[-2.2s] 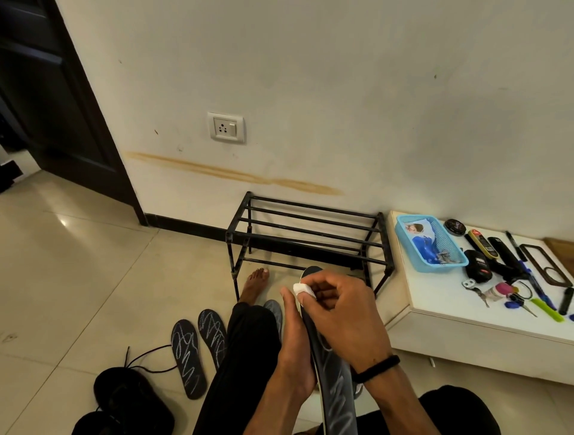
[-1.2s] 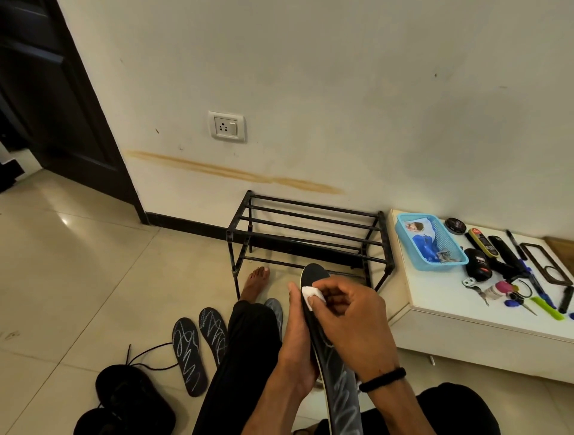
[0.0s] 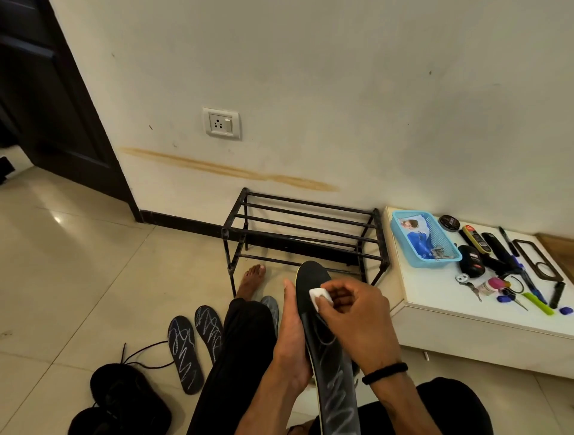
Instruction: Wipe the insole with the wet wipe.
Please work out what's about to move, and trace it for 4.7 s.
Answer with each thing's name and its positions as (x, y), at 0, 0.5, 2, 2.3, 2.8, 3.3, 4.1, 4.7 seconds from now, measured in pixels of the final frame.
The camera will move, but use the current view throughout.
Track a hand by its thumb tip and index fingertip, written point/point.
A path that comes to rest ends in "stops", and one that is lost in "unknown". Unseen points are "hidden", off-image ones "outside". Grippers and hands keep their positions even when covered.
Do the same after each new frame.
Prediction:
black shoe insole: (328, 352) (327, 352) (330, 351) (323, 362) (329, 358) (326, 356) (325, 352) (324, 341)
white wet wipe: (320, 297) (337, 290) (348, 302) (349, 298) (351, 308) (326, 297) (319, 318) (320, 347)
left hand: (289, 284)/(338, 295) (292, 285)/(340, 293) (290, 286)/(337, 297) (281, 293)/(330, 311) (310, 294)/(348, 313) (310, 293)/(347, 308) (308, 292)/(348, 306) (305, 285)/(346, 304)
right hand: (314, 300)/(320, 290) (327, 292)/(332, 285) (336, 296)/(343, 297) (350, 298)/(354, 283) (351, 308)/(352, 292) (319, 297)/(319, 282) (313, 323)/(310, 309) (311, 357)/(307, 342)

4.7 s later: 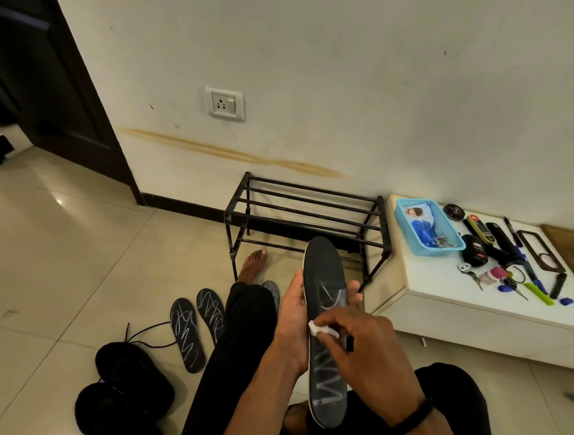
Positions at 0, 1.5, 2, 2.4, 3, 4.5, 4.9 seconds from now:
white wet wipe: (323, 330) (337, 296) (355, 296) (352, 300) (360, 294) (352, 247) (329, 315)
right hand: (314, 340)/(310, 326) (330, 310)/(329, 295) (350, 306)/(351, 293) (344, 314)/(344, 298) (351, 300)/(351, 285) (348, 253)/(350, 242) (323, 320)/(320, 306)

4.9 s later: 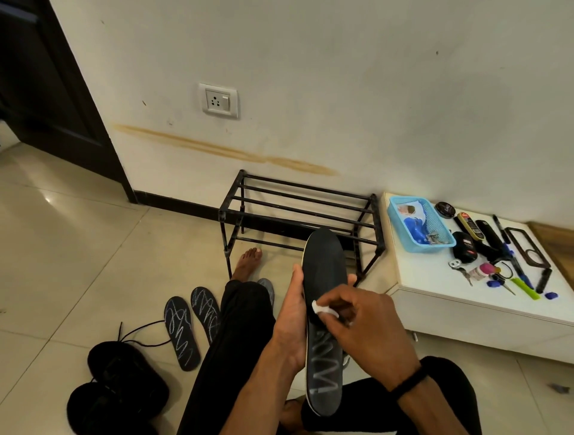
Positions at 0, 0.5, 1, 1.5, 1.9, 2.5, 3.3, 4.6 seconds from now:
black shoe insole: (322, 323) (333, 325) (320, 324) (331, 324) (333, 328) (318, 330) (323, 318) (316, 300)
white wet wipe: (324, 309) (349, 239) (319, 298) (345, 234) (346, 229) (312, 312) (339, 304) (308, 333)
left hand: (301, 269)/(345, 286) (311, 267)/(351, 286) (302, 271)/(345, 285) (308, 266)/(350, 285) (314, 266)/(352, 287) (300, 269)/(342, 289) (312, 274)/(347, 288) (298, 264)/(339, 280)
right hand: (318, 314)/(316, 301) (345, 241)/(347, 230) (313, 303)/(311, 293) (339, 233)/(342, 226) (344, 233)/(347, 222) (305, 317)/(302, 306) (347, 303)/(342, 289) (306, 340)/(305, 318)

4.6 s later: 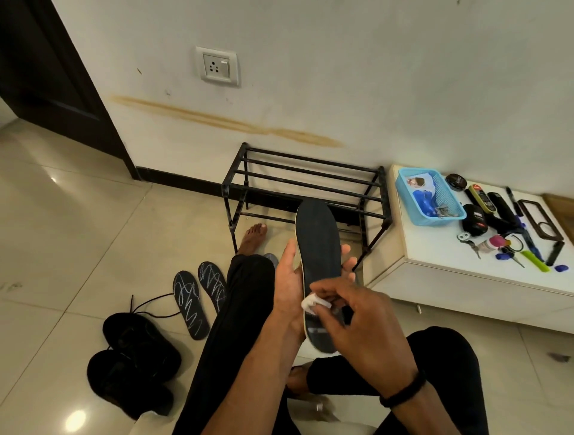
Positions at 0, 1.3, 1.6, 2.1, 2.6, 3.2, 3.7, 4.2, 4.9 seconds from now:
black shoe insole: (321, 272) (332, 252) (334, 248) (329, 256) (332, 253) (319, 249) (320, 249) (326, 256) (330, 260)
white wet wipe: (314, 303) (337, 269) (343, 258) (340, 313) (351, 277) (329, 314) (357, 299) (354, 259) (337, 240)
left hand: (303, 235)/(346, 252) (312, 245)/(350, 252) (315, 244)/(353, 251) (309, 243)/(353, 255) (311, 243)/(354, 256) (302, 241)/(341, 250) (299, 240)/(344, 250) (306, 240)/(341, 247) (309, 243)/(339, 245)
right hand: (312, 310)/(311, 288) (335, 278)/(337, 258) (339, 269)/(342, 249) (341, 326)/(343, 302) (344, 288)/(349, 268) (324, 318)/(334, 309) (364, 298)/(358, 285) (348, 263)/(356, 244) (341, 247)/(334, 234)

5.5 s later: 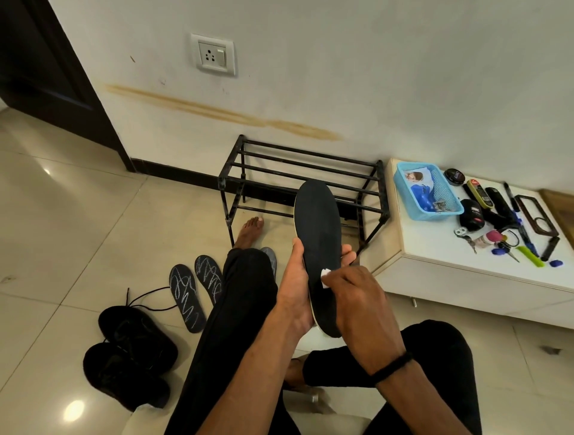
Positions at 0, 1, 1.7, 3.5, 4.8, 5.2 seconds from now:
white wet wipe: (326, 277) (332, 255) (330, 270) (297, 279) (320, 240) (335, 223)
left hand: (299, 238)/(346, 253) (302, 237)/(341, 243) (304, 230)/(339, 246) (304, 230)/(341, 248) (299, 235)/(332, 239) (289, 232)/(338, 235)
right hand: (327, 305)/(324, 285) (342, 278)/(335, 257) (334, 285)/(329, 262) (298, 313)/(291, 292) (321, 246)/(317, 235) (342, 226)/(339, 213)

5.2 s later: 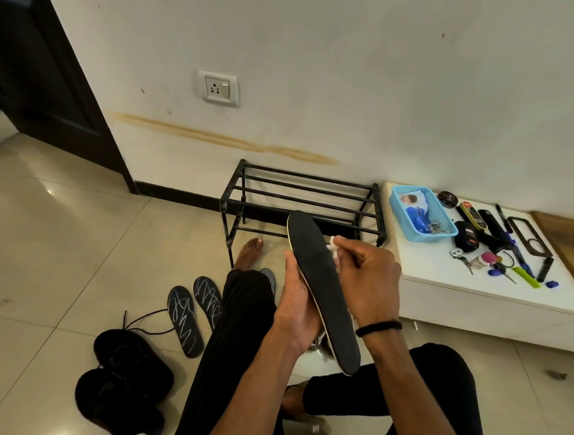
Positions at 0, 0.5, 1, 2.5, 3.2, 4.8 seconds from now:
black shoe insole: (325, 289) (318, 294) (326, 293) (322, 304) (310, 297) (316, 345)
white wet wipe: (333, 247) (299, 252) hidden (319, 241) (349, 353) (384, 341)
left hand: (289, 255)/(336, 258) (305, 262)/(329, 259) (310, 258)/(331, 254) (290, 259)/(337, 271) (273, 254)/(318, 267) (302, 310)/(328, 329)
right hand: (339, 250)/(336, 237) (306, 253)/(301, 239) (329, 241)/(318, 233) (326, 255)/(317, 242) (366, 375)/(352, 342) (393, 348)/(392, 334)

